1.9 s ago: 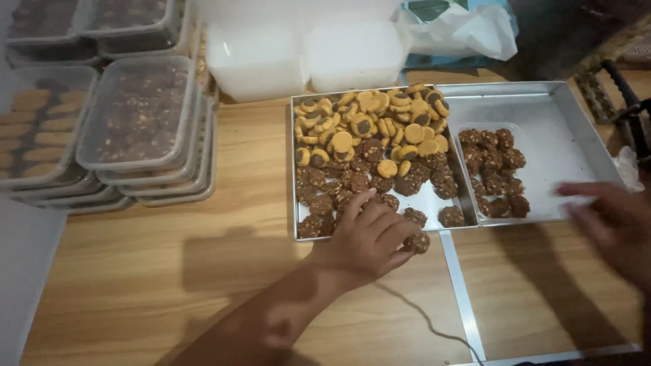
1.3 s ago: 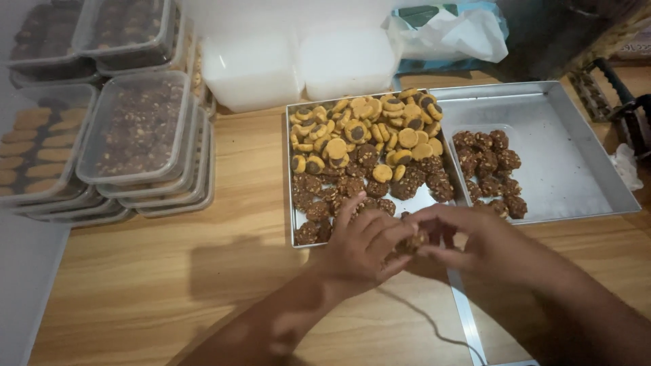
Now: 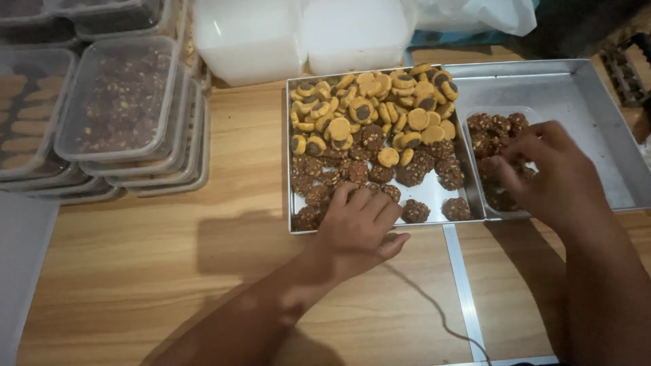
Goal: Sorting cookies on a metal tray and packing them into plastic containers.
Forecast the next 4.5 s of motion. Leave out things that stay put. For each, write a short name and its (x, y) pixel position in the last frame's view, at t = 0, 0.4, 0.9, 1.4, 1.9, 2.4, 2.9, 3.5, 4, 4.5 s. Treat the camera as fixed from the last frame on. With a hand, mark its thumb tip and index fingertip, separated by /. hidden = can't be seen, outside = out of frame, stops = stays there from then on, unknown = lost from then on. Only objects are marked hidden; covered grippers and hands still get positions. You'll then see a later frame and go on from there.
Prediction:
brown nut cookie: (415, 211) (415, 211) (410, 211) (468, 164) (534, 149) (525, 147) stops
right hand: (494, 166)/(503, 162) (417, 243)/(420, 229) (409, 235)/(405, 223) (465, 182)/(474, 168) (532, 168)/(525, 143) (524, 174)/(515, 162) (524, 171)/(508, 163) (513, 172)/(509, 164) (453, 204)/(443, 179) (450, 203)/(441, 182)

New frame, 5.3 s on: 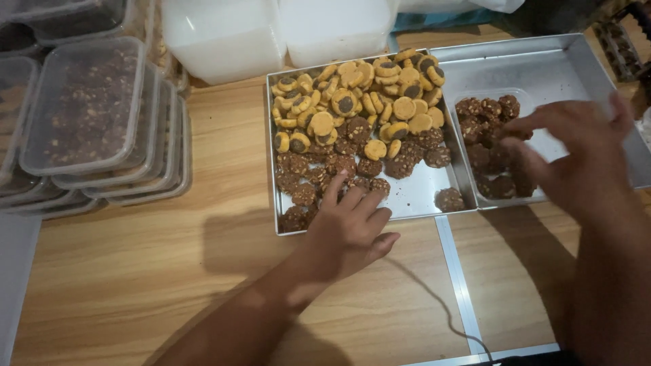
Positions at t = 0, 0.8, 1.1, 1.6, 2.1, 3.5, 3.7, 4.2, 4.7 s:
brown nut cookie: (503, 141) (520, 155) (521, 154) (519, 155) (519, 156) hidden hidden hidden hidden
left hand: (396, 236)/(383, 216) (395, 236)/(382, 216) (395, 236)/(382, 216) (396, 236)/(382, 216) (395, 235)/(383, 216) (390, 234)/(383, 218) (391, 235)/(388, 208) (392, 233)/(390, 201) (393, 234)/(390, 203)
right hand: (506, 149)/(510, 133) (529, 155)/(526, 148) (530, 155)/(528, 147) (532, 153)/(528, 147) (534, 162)/(523, 152) (541, 158)/(524, 159) (525, 146)/(520, 138) (399, 229)/(395, 183) (396, 229)/(394, 185)

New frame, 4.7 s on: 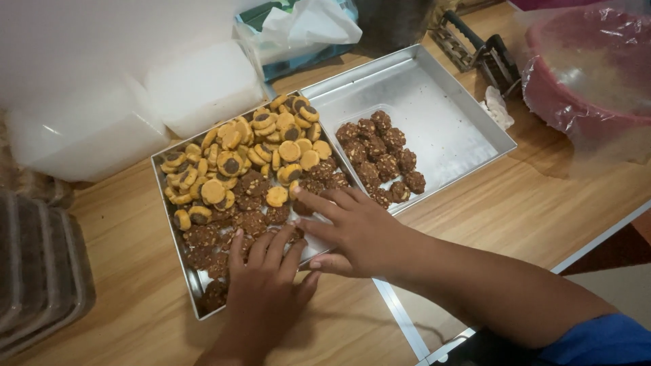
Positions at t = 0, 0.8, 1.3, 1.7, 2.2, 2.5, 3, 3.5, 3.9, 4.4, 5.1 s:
brown nut cookie: (303, 206) (355, 177) (387, 175) (389, 178) (387, 168) hidden hidden hidden hidden hidden hidden
right hand: (310, 266)/(298, 223) (351, 218)/(339, 194) (382, 187)/(376, 180) (383, 190)/(377, 187) (403, 156)/(402, 148) (381, 195)/(386, 192) (382, 198)/(381, 194) (388, 202)/(383, 197) (379, 182)/(365, 178) (400, 176)/(384, 178) (335, 236)/(319, 207)

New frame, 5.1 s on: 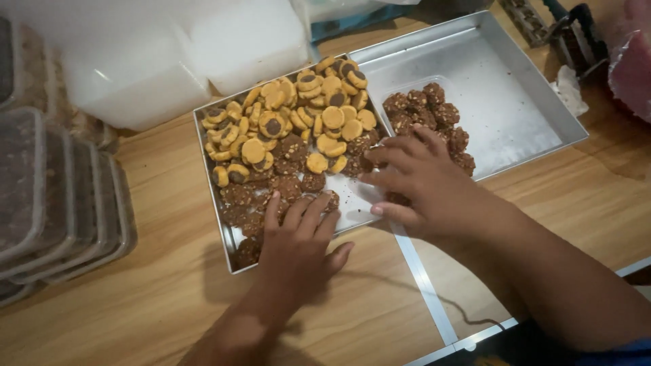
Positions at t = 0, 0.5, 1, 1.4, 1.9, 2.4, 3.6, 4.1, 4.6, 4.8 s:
brown nut cookie: (358, 167) (364, 173) (454, 140) (453, 163) (453, 164) hidden hidden hidden hidden hidden
brown nut cookie: (397, 198) (397, 198) (397, 198) (397, 198) (397, 198) (395, 196) (390, 177) (368, 181) (378, 184) (455, 124)
right hand: (376, 211)/(361, 179) (374, 204)/(361, 191) (462, 145)/(451, 131) (467, 158)/(447, 170) (468, 152)/(450, 160) (403, 198)/(395, 207) (411, 178)/(391, 182) (380, 194)/(361, 186) (374, 193)/(370, 195) (464, 144)/(456, 124)

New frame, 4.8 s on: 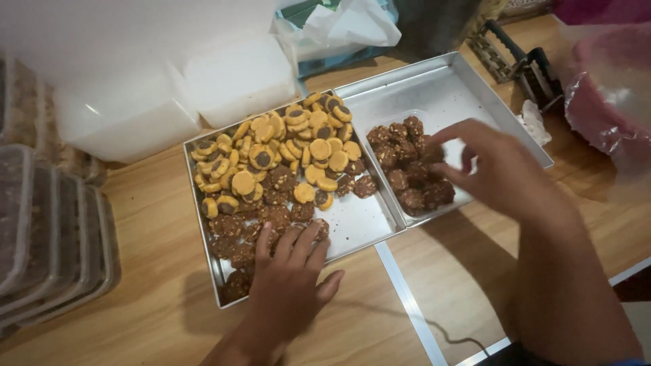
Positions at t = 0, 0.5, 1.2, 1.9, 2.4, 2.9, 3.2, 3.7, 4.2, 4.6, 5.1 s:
clear plastic lid: hidden hidden hidden hidden (317, 47) (413, 143) (406, 166) (417, 162) (415, 161) (419, 159) (414, 142)
brown nut cookie: (431, 155) (460, 186) (453, 191) (453, 191) (453, 191) (453, 191) (453, 191) (453, 191) (453, 191) (453, 191) hidden
left hand: (340, 273)/(326, 242) (340, 273)/(326, 242) (345, 274)/(324, 247) (352, 277)/(332, 240) (350, 277)/(331, 238) (349, 278)/(325, 242) (350, 278)/(327, 240) (387, 242)/(367, 243) (401, 199)/(381, 180) (407, 207)/(384, 181) (415, 210)/(401, 190)
right hand: (441, 173)/(432, 155) (458, 199)/(449, 180) (433, 160)/(469, 183) (280, 98)/(279, 81) (310, 78)/(309, 70) (443, 168)/(443, 171) (389, 212)/(401, 196) (460, 122)/(455, 105) (445, 140)/(441, 144) (453, 140)/(449, 138) (451, 120)/(447, 123)

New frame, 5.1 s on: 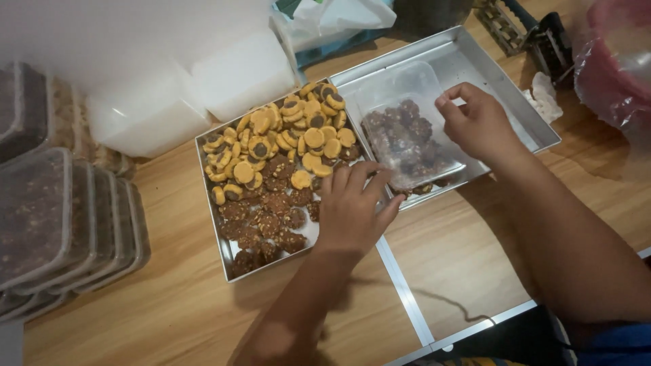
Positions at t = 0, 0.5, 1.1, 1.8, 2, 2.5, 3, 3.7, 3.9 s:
clear plastic container: (405, 149) (405, 149) (405, 149) (350, 206) (337, 210) (366, 237) (356, 248) (366, 271) (369, 272)
clear plastic lid: (406, 126) (406, 144) (411, 140) (344, 206) (330, 211) (358, 239) (347, 252) (359, 275) (363, 275)
left hand: (401, 194)/(387, 175) (404, 199)/(388, 181) (400, 200)/(388, 177) (300, 213)/(306, 193) (285, 213)/(292, 193) (316, 249)/(310, 209) (311, 253)/(316, 209) (289, 244)/(321, 245) (297, 246)/(317, 250)
right hand: (443, 102)/(440, 105) (427, 125)/(434, 130) (428, 123)/(432, 110) (364, 178)/(363, 131) (346, 188)/(345, 136) (365, 192)/(357, 191) (353, 215)/(331, 178) (374, 224)/(351, 206) (380, 215)/(362, 202)

